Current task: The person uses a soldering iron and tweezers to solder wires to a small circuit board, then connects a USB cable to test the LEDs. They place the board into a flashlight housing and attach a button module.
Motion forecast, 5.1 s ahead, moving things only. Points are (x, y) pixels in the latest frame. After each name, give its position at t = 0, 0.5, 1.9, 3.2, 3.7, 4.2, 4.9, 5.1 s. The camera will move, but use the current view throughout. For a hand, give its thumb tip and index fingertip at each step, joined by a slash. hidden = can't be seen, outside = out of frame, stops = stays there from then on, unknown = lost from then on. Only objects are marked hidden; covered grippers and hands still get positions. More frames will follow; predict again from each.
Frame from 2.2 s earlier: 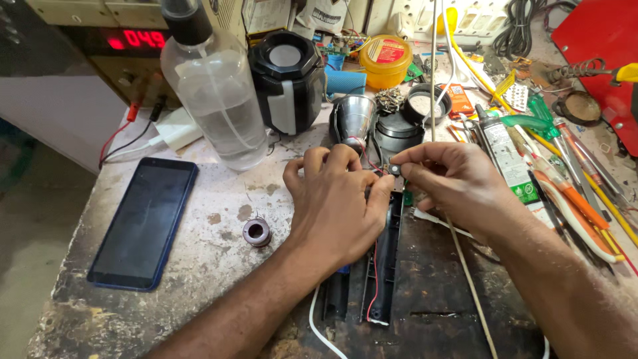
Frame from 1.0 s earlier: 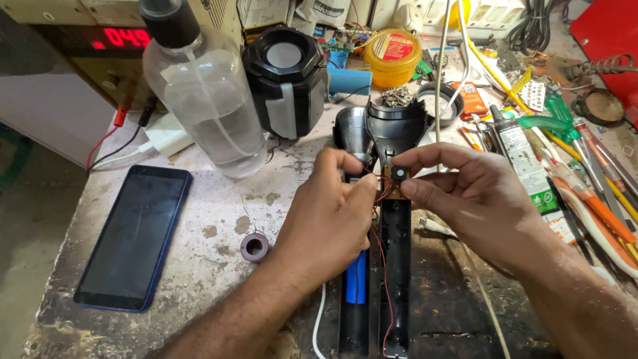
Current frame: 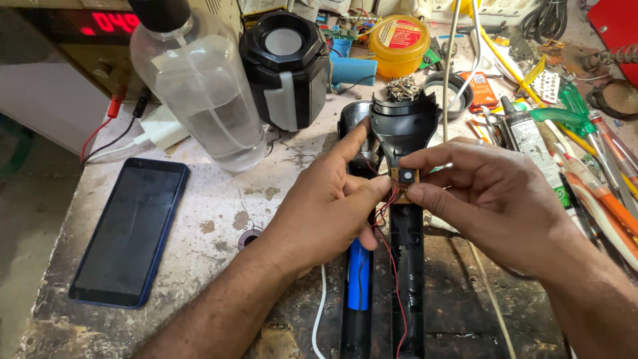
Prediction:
small brown circuit board with push button: (405, 184) (408, 184) (408, 190) (403, 190) (404, 192) (406, 196) (407, 195) (401, 198)
left hand: (387, 185)/(359, 127) (394, 184)/(360, 127) (398, 195)/(393, 174) (398, 204)/(393, 174) (401, 207)/(398, 179) (405, 207)/(400, 182) (394, 196)/(392, 177) (391, 197)/(396, 184)
right hand: (422, 196)/(407, 171) (424, 211)/(408, 167) (426, 218)/(416, 173) (423, 217)/(418, 166) (419, 193)/(427, 152) (426, 196)/(432, 156) stops

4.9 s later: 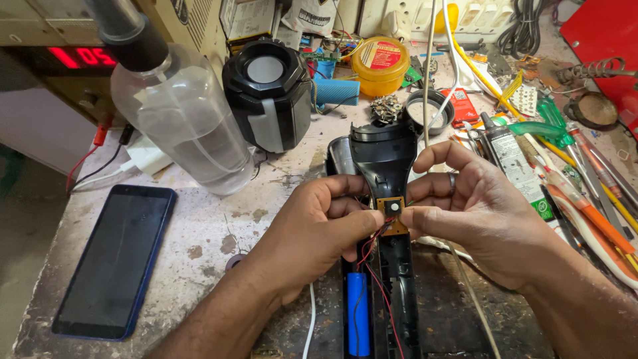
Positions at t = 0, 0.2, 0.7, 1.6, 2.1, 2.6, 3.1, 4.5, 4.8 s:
small brown circuit board with push button: (393, 214) (386, 218) (367, 204) (355, 203) (357, 201) (360, 205) stops
empty black flashlight housing half: (395, 249) (388, 252) (374, 238) (360, 240) (362, 239) stops
green-handled screwdriver: hidden hidden (403, 209) (403, 209) (403, 209) (403, 209) (403, 209) (405, 181) (445, 160)
left hand: (379, 217)/(378, 196) (376, 218)/(382, 203) (356, 203)/(366, 197) (345, 200)/(356, 196) (348, 198)/(358, 197) (352, 200)/(362, 202) stops
right hand: (412, 216)/(419, 173) (408, 215)/(416, 173) (479, 165)/(476, 156) (427, 231)/(426, 219) (386, 193)/(381, 182) (378, 193)/(374, 180) (380, 196)/(371, 181) (406, 193)/(399, 171) (445, 162)/(456, 109)

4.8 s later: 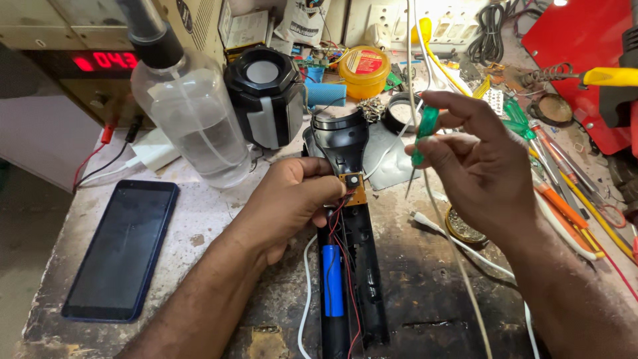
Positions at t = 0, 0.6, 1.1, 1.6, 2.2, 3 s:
green-handled screwdriver: (421, 145) (443, 124) (433, 124) (424, 131) (413, 148) (406, 141)
right hand: (421, 147)/(427, 101) (415, 139)/(495, 87) (406, 143)/(477, 90) (400, 149)/(463, 98) (402, 155)/(429, 99) (394, 151)/(413, 80)

